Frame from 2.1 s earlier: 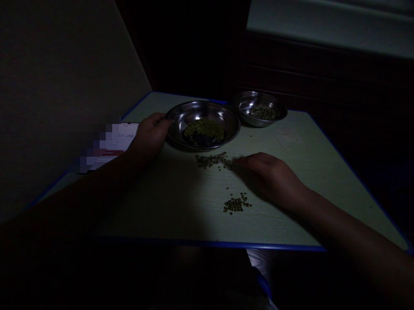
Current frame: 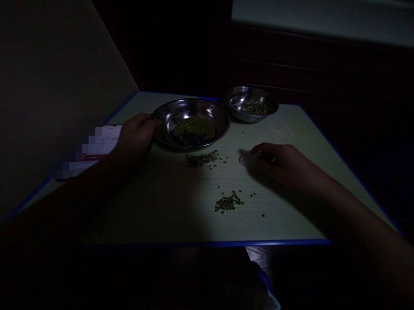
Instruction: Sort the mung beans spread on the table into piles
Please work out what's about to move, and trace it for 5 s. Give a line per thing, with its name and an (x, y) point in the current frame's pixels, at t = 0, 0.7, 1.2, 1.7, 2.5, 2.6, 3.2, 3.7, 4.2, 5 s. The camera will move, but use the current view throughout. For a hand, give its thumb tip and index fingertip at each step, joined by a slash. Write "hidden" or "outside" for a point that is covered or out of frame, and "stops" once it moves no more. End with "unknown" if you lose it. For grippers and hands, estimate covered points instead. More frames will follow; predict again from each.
small clear plastic scraper: (246, 158) (235, 180) (246, 158) (257, 138) (220, 176) (219, 176) (220, 172) (220, 177) (223, 166) (228, 158)
right hand: (258, 162)/(247, 158) (248, 178)/(233, 178) (259, 158)/(247, 154) (270, 140)/(258, 131) (230, 177)/(213, 173) (230, 176)/(213, 172) (236, 171)/(220, 169) (231, 177)/(215, 174) (236, 166)/(221, 166) (245, 169)/(225, 156)

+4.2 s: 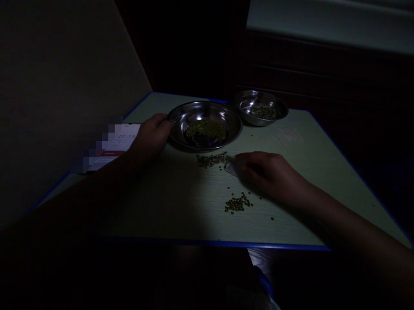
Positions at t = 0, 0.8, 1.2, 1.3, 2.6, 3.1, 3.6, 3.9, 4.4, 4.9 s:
small clear plastic scraper: (232, 167) (237, 159) (237, 157) (240, 156) (241, 157) (235, 157) (230, 158) (229, 157) (232, 160) (240, 167)
right hand: (245, 168)/(231, 167) (254, 171)/(234, 157) (257, 166)/(239, 158) (259, 163)/(242, 158) (258, 168)/(243, 161) (253, 164)/(237, 160) (247, 163)/(230, 159) (245, 163)/(228, 158) (245, 166)/(229, 163) (252, 175)/(235, 171)

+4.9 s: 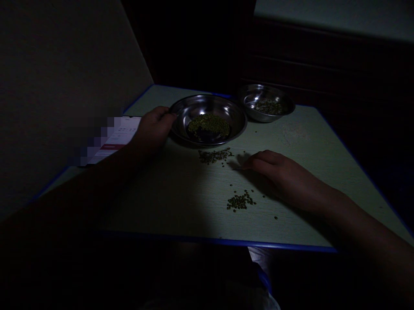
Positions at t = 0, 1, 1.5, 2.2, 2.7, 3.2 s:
small clear plastic scraper: (243, 164) (238, 163) (251, 156) (264, 144) (281, 135) (243, 154)
right hand: (256, 172)/(238, 168) (252, 166)/(239, 160) (260, 158)/(253, 154) (277, 149)/(264, 140) (285, 139)/(278, 131) (258, 159)/(247, 156)

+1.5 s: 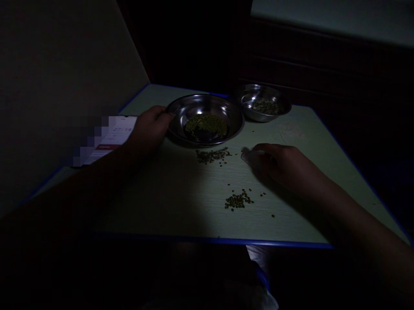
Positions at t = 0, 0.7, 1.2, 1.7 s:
small clear plastic scraper: (248, 155) (262, 144) (278, 135) (241, 153)
right hand: (257, 157)/(250, 154) (273, 148)/(261, 139) (282, 138)/(275, 131) (255, 159)/(245, 156)

